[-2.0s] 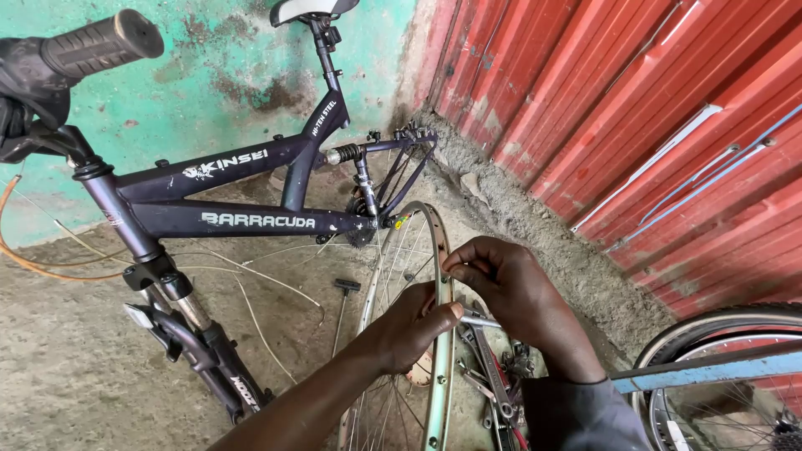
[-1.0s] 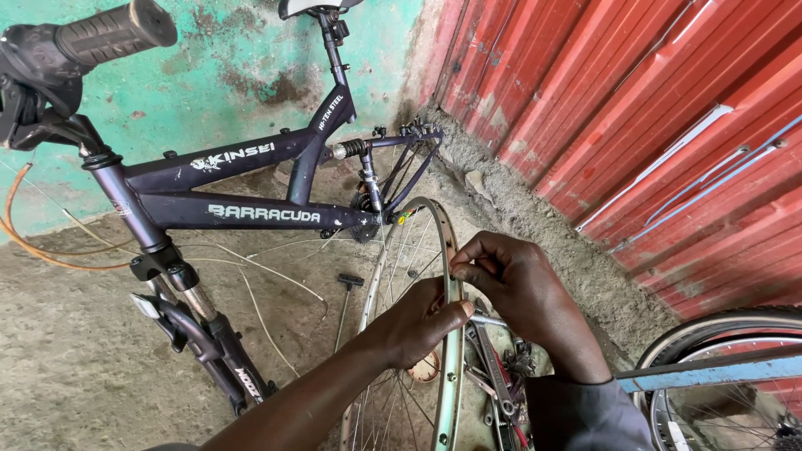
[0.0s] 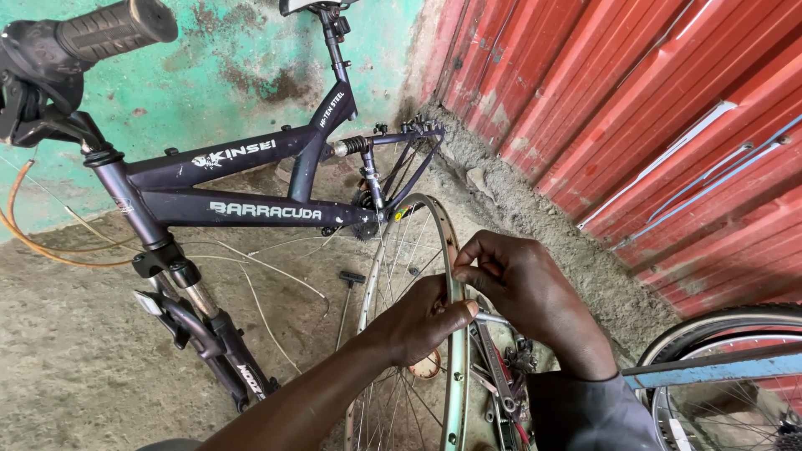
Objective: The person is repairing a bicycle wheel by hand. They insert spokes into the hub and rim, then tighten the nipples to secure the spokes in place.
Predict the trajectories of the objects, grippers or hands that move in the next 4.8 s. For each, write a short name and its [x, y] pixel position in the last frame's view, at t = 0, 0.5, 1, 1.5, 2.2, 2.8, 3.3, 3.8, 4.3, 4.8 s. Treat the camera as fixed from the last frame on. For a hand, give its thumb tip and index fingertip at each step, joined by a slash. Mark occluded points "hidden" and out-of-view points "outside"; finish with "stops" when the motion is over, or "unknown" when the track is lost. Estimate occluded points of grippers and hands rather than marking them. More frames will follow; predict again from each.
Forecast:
silver spoked bicycle wheel: [409, 348] [408, 349] [410, 348] [413, 358] [410, 359] [412, 358] [413, 359] [424, 356] [431, 359] [433, 357]
left hand: [466, 307]/[455, 316] [465, 306]/[456, 317] [468, 310]/[459, 321] [471, 313]/[454, 322] [471, 317]/[458, 328] [469, 321]/[465, 327] [452, 291]/[457, 308] stops
right hand: [461, 279]/[464, 274] [466, 279]/[464, 270] [462, 280]/[463, 276] [522, 145]/[518, 153] [477, 293]/[468, 283] [475, 288]/[477, 284] [481, 283]/[479, 280] [471, 281]/[478, 285] [475, 287]/[473, 283] [475, 289]/[474, 284]

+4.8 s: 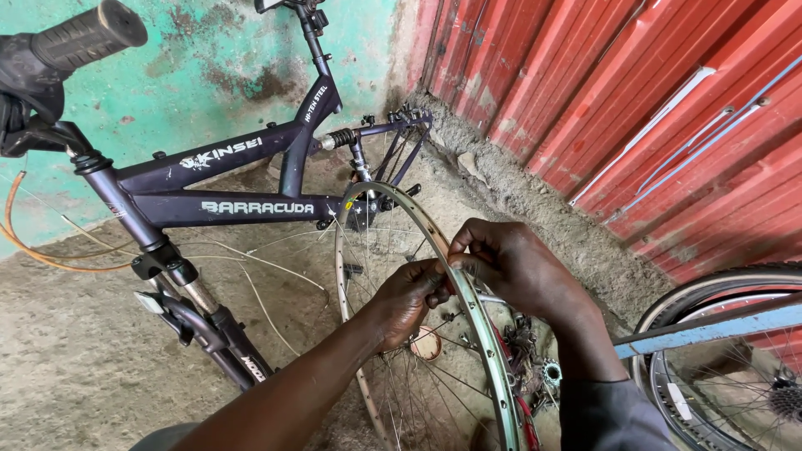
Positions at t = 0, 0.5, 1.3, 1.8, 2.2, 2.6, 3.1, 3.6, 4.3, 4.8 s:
silver spoked bicycle wheel: [424, 336] [412, 325] [432, 305] [455, 279] [460, 274] [467, 284] [414, 301] [415, 319] [418, 335] [423, 331]
loose metal spoke: hidden hidden hidden hidden hidden hidden [486, 253] [479, 251] [465, 244] [486, 237]
left hand: [441, 267]/[449, 282] [433, 231]/[424, 243] [440, 270]/[437, 266] [415, 344]/[402, 314] [432, 320]/[417, 308] [450, 330]/[435, 324] [415, 313]/[408, 312] [402, 318]/[401, 321] [429, 328]/[391, 347] [417, 319]/[399, 287]
right hand: [457, 266]/[456, 263] [440, 267]/[435, 254] [446, 244]/[453, 270] [496, 206]/[494, 244] [531, 188]/[514, 243] [541, 179]/[509, 205] [469, 302]/[469, 302] [455, 293]/[451, 292] [444, 293]/[444, 290] [452, 273]/[463, 270]

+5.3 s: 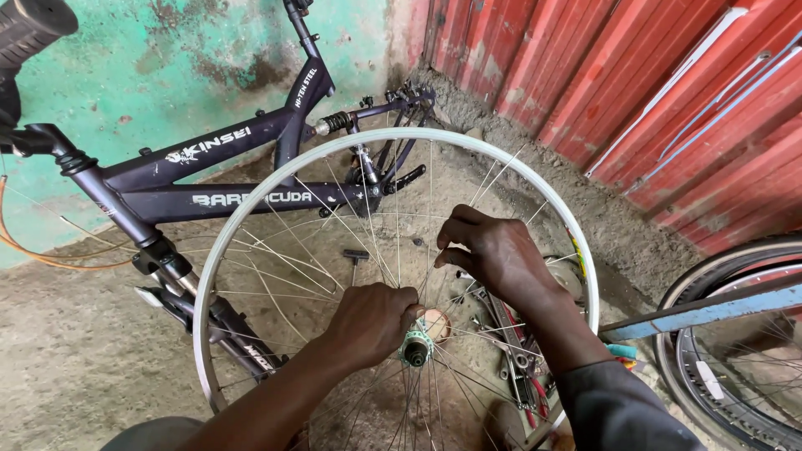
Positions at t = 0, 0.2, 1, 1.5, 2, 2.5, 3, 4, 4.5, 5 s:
silver spoked bicycle wheel: [409, 321] [404, 323] [395, 319] [388, 316] [392, 317] [384, 312] [381, 305] [399, 321] stops
loose metal spoke: [465, 215] [462, 222] [454, 242] [445, 241] [453, 242] [448, 236] [444, 229] [415, 221] [422, 219] [445, 220]
left hand: [413, 312]/[407, 315] [411, 313]/[407, 321] [383, 280]/[386, 302] [380, 286]/[379, 304] [388, 283]/[388, 304] [383, 281]/[383, 299] [380, 275]/[384, 294] [407, 292]/[411, 313] [409, 294]/[413, 314] [401, 290]/[405, 307]
right hand: [439, 259]/[448, 253] [438, 258]/[446, 252] [426, 305]/[415, 309] [412, 315]/[405, 315] [408, 313]/[402, 316] [426, 301]/[418, 304] [431, 327]/[432, 324] [424, 266]/[436, 248] [423, 261]/[425, 242] [442, 250]/[441, 248]

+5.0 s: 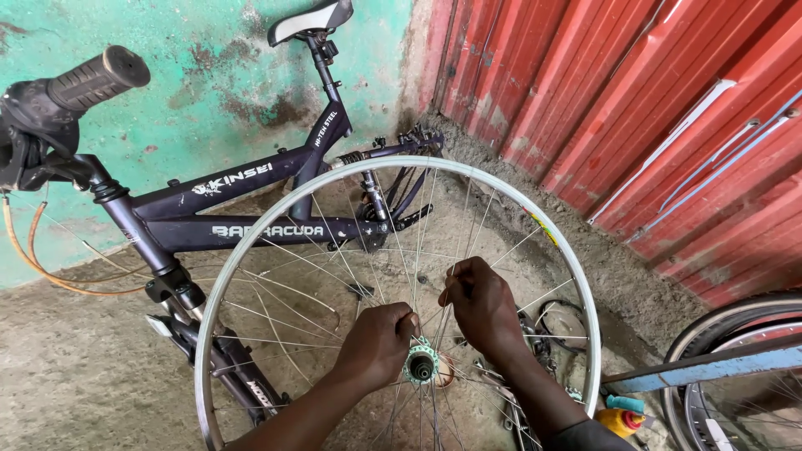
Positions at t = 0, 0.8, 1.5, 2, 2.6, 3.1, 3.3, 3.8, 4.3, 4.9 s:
silver spoked bicycle wheel: [410, 352] [413, 355] [414, 351] [420, 357] [421, 357] [424, 365] [425, 365] [427, 364] [429, 364] [441, 352]
loose metal spoke: [456, 257] [424, 265] [443, 253] [446, 260] [445, 256] [445, 260] [458, 260] [457, 259] [458, 256] [475, 244]
left hand: [412, 323]/[415, 340] [426, 332]/[424, 349] [414, 328]/[422, 342] [416, 324]/[423, 342] [414, 331]/[424, 345] [427, 343]/[428, 361] [434, 344]/[425, 361] [438, 348]/[423, 363] [420, 367]/[433, 362] [440, 360]/[435, 357]
right hand: [453, 285]/[451, 284] [430, 278]/[429, 286] [446, 269]/[436, 276] [446, 262]/[435, 272] [451, 257]/[438, 269] [448, 260]/[431, 278] [449, 259]/[432, 280] [446, 259]/[439, 290] [449, 258]/[440, 296] [483, 234]/[465, 275]

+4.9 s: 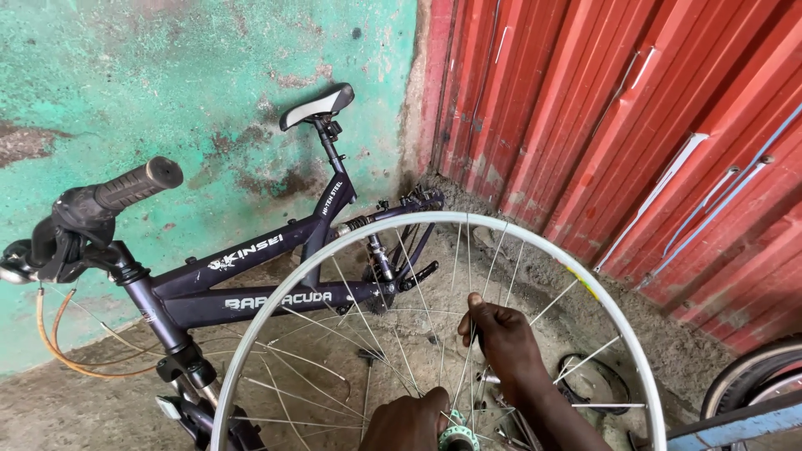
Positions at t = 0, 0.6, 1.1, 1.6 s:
loose metal spoke: [469, 306] [461, 313] [481, 317] [479, 315]
left hand: [444, 429]/[438, 426] [448, 444]/[443, 436] stops
right hand: [476, 296]/[461, 338] [462, 308]/[456, 350] [460, 311]/[462, 352] [456, 311]/[460, 357]

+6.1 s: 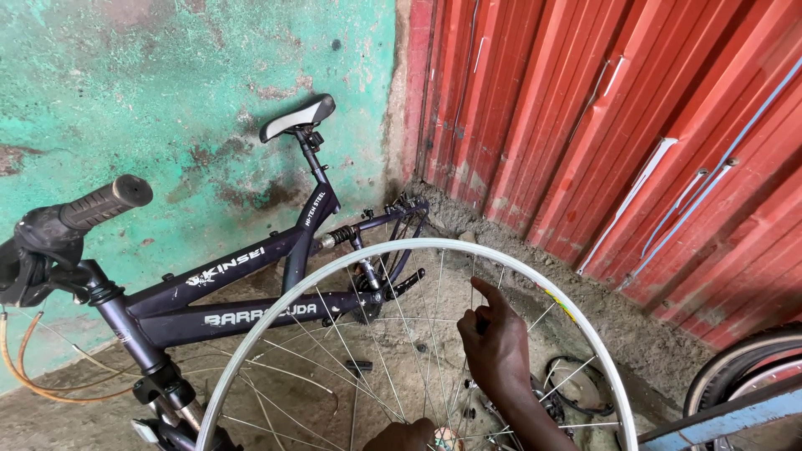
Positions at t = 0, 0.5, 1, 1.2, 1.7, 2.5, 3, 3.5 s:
silver spoked bicycle wheel: hidden hidden hidden [398, 415] [398, 411] [423, 381] [420, 376] [417, 389]
loose metal spoke: [471, 319] [467, 323] [449, 323] [434, 317] [430, 320] hidden hidden hidden
right hand: [473, 321]/[479, 284] [470, 318]/[481, 281] [453, 315]/[458, 321] [432, 330]/[425, 347] [409, 362]/[398, 373] [434, 357]/[425, 364] [429, 356]/[420, 360] [429, 362]/[417, 372]

